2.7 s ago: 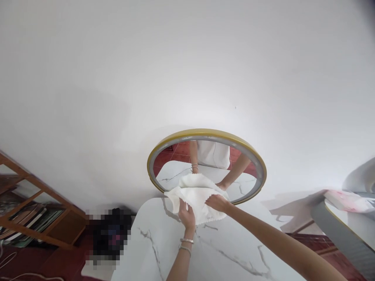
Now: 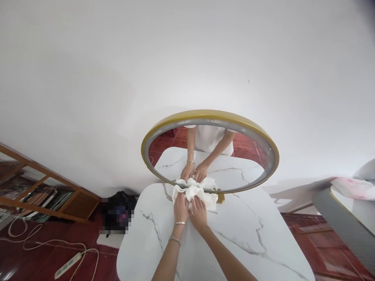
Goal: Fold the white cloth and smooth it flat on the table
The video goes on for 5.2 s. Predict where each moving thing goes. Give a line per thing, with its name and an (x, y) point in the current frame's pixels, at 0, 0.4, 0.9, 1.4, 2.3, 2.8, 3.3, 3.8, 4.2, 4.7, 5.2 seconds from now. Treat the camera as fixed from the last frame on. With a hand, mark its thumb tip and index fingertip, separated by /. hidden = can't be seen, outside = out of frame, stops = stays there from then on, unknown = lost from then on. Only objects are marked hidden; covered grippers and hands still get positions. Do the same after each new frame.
white cloth: (195, 197) (190, 200) (192, 201) (193, 202) (218, 243) (216, 247) outside outside outside (250, 253) (252, 241)
left hand: (186, 199)/(187, 192) (179, 194)/(182, 186) (183, 191)/(184, 188) unknown
right hand: (192, 210)/(189, 199) (183, 208)/(182, 197) (184, 208)/(183, 199) (185, 210)/(184, 200) (223, 238)/(220, 233) (231, 229)/(232, 229) (264, 277)/(256, 272) outside (332, 259)/(338, 230) (273, 261)/(265, 248) (270, 219)/(262, 211)

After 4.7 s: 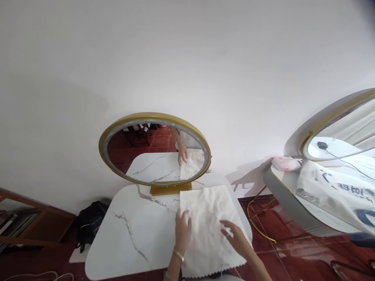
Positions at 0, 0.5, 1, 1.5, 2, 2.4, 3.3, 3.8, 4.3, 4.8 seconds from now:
white cloth: (209, 229) (212, 220) (210, 212) (212, 208) (212, 212) (218, 205) (213, 203) (215, 221) (216, 225) (201, 230)
left hand: (188, 219)/(188, 213) (189, 200)/(187, 192) (192, 193)/(190, 183) (193, 184)/(191, 182) (194, 188)/(191, 182) (209, 183)/(209, 175) (206, 186)/(205, 179) (212, 228)/(210, 213) (205, 209)/(201, 197) (191, 217)/(187, 204)
right hand: (225, 230)/(220, 222) (226, 199)/(221, 194) (198, 195)/(194, 187) (198, 190)/(194, 184) (198, 188)/(194, 184) (209, 180)/(207, 174) (214, 190)/(213, 180) (223, 223)/(223, 207) (223, 208)/(225, 195) (207, 214)/(210, 201)

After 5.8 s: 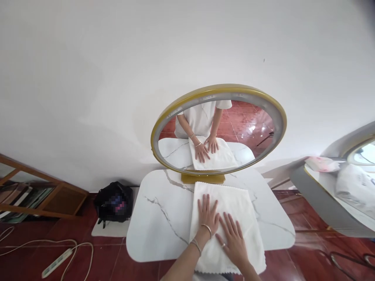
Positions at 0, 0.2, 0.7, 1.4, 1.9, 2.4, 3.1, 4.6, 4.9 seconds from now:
white cloth: (226, 226) (213, 224) (177, 221) (170, 196) (159, 223) (186, 224) (160, 230) (231, 234) (230, 239)
left hand: (218, 215)/(216, 199) (205, 216)/(207, 202) (165, 202)/(165, 192) (164, 178)/(164, 170) (144, 210)/(141, 200) (176, 222)/(175, 206) (148, 230)/(145, 219) (202, 204)/(206, 207) (207, 203)/(210, 208)
right hand: (217, 233)/(219, 217) (204, 233)/(207, 216) (185, 204)/(189, 192) (174, 179)/(177, 171) (155, 224)/(152, 209) (182, 229)/(181, 211) (158, 235)/(153, 220) (214, 207)/(209, 204) (235, 211)/(234, 210)

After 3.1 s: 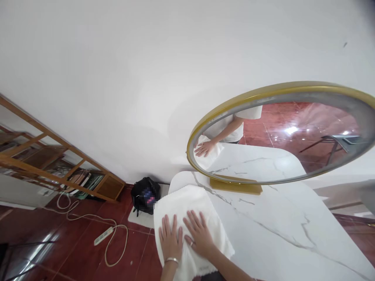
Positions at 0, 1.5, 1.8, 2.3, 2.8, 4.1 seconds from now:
white cloth: (189, 230) (277, 257) (281, 265) (309, 246) (316, 142) (226, 138)
left hand: (177, 228)/(175, 216) (239, 214)/(243, 219) (251, 217)/(254, 223) (260, 181)/(263, 185) (362, 67)/(349, 78) (186, 143)/(185, 137)
right hand: (187, 235)/(183, 219) (252, 220)/(245, 215) (284, 231)/(280, 229) (371, 231)/(358, 228) (371, 138)/outside (203, 136)/(192, 132)

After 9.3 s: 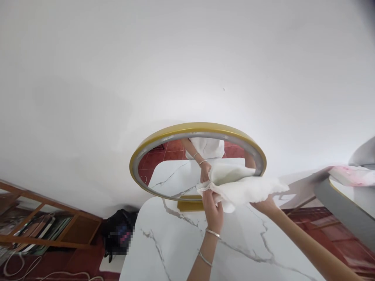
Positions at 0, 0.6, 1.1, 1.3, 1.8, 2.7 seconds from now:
white cloth: (241, 191) (231, 211) (243, 245) (247, 272) outside (272, 260)
left hand: (216, 200)/(215, 190) (214, 220)/(215, 201) (227, 232)/(240, 218) (225, 243)/(239, 227) (228, 253)/(227, 243) (203, 230)/(200, 228)

